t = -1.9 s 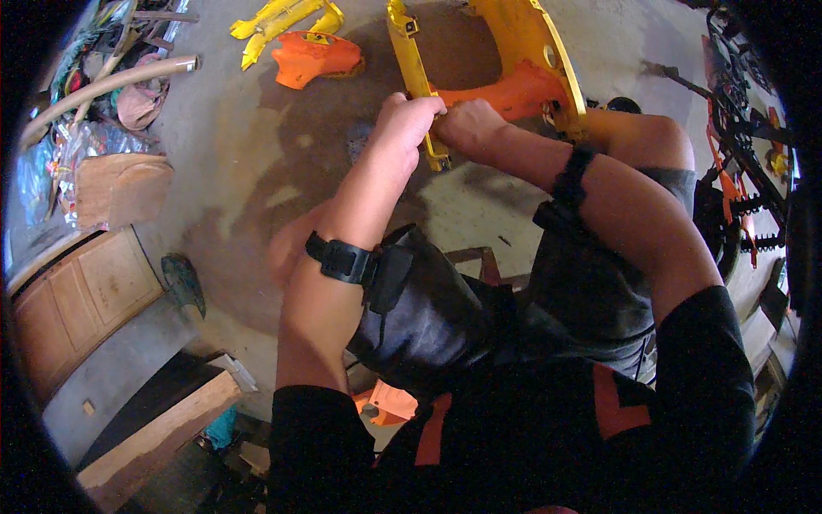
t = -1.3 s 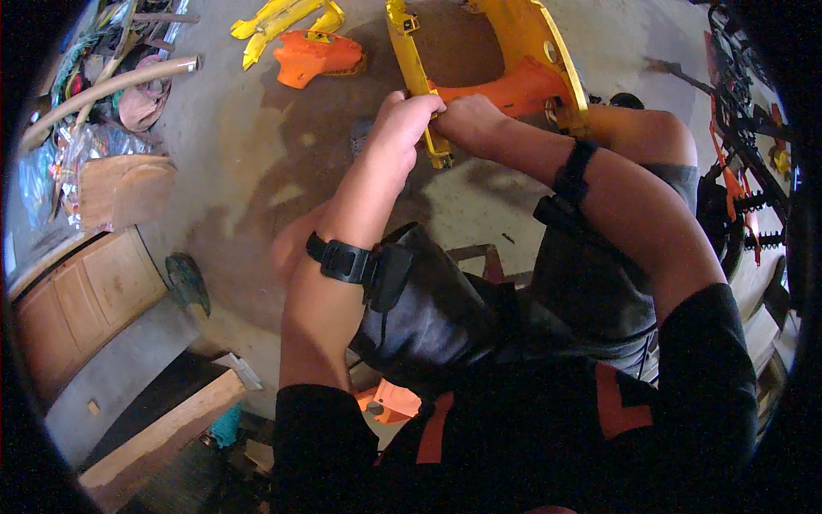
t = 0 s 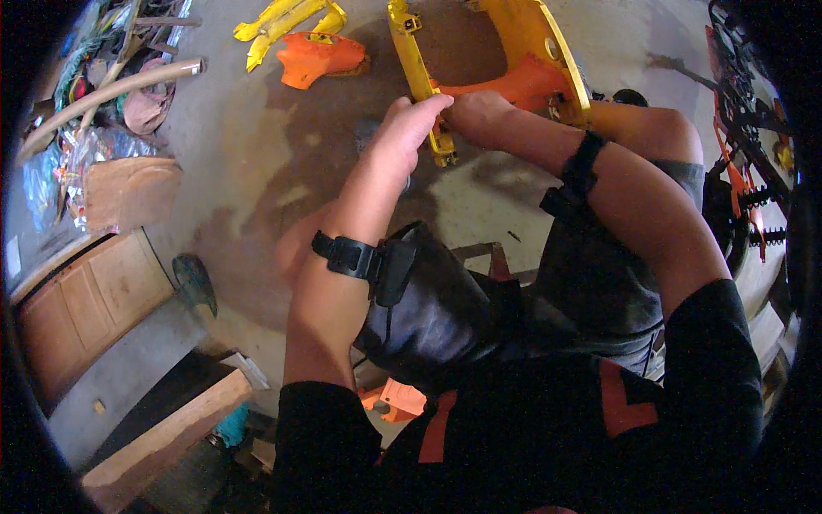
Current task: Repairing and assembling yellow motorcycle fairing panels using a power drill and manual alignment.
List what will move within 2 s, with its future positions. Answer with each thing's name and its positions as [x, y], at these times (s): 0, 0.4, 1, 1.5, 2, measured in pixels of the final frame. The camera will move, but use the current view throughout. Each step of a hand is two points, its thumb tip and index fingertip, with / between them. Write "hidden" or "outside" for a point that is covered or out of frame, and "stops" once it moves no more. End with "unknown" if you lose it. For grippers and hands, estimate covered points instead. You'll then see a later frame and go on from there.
yellow and orange fairing assembly: [524, 85] [525, 84] [516, 86] [499, 92] [456, 105]
left hand: [450, 99]/[445, 107] [449, 96]/[452, 103] [444, 88]/[443, 96] [434, 58]/[408, 39] [413, 90]/[379, 53]
right hand: [458, 128]/[457, 121] [452, 126]/[448, 118] [472, 141]/[467, 135] [725, 176]/[722, 159] [600, 263]/[602, 261]

